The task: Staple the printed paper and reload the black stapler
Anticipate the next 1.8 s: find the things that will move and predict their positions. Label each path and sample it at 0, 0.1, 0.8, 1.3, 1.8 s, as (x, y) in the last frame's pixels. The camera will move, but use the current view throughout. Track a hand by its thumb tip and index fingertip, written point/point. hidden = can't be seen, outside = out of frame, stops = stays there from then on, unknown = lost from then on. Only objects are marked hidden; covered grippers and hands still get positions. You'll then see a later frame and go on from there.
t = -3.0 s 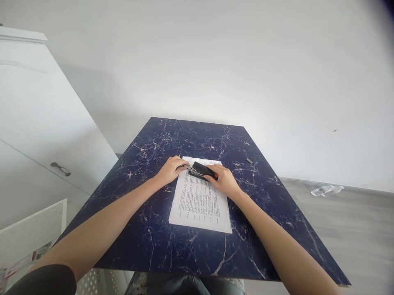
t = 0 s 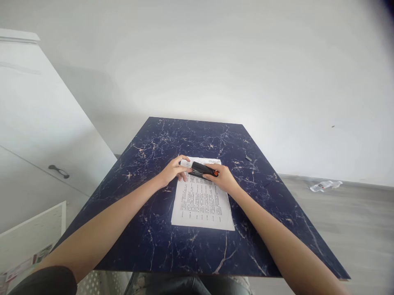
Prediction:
black stapler with orange button: (203, 170) (203, 170) (232, 173) (250, 178) (261, 179)
printed paper sheets: (202, 197) (202, 197) (231, 197) (252, 201) (250, 202)
right hand: (205, 174)/(203, 168) (205, 175)/(204, 170) (236, 182)/(233, 177) (257, 189)/(247, 176) (213, 174)/(223, 179)

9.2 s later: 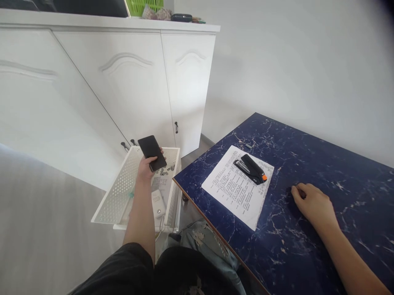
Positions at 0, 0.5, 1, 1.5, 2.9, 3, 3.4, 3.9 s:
black smartphone: (152, 153) (171, 154) (173, 154) (174, 155) (169, 158) stops
left hand: (157, 158)/(157, 148) (173, 159)/(176, 146) (174, 158)/(176, 147) (174, 159)/(174, 149) (162, 140)/(173, 143) (163, 141)/(172, 143) (167, 150)/(173, 145) (166, 148)/(173, 146)

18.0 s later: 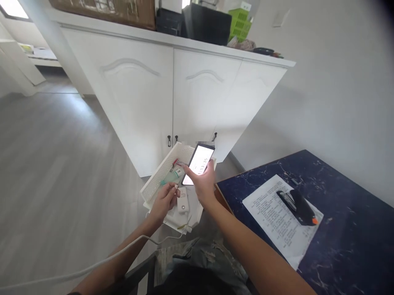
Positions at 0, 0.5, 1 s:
black smartphone: (199, 163) (194, 169) (203, 173)
white charging cable: (172, 206) (174, 206) (187, 210)
left hand: (179, 185)/(177, 189) (182, 190)/(181, 192) (190, 193)/(189, 196)
right hand: (185, 166)/(199, 158) (203, 169)/(197, 162) (212, 172)/(201, 165)

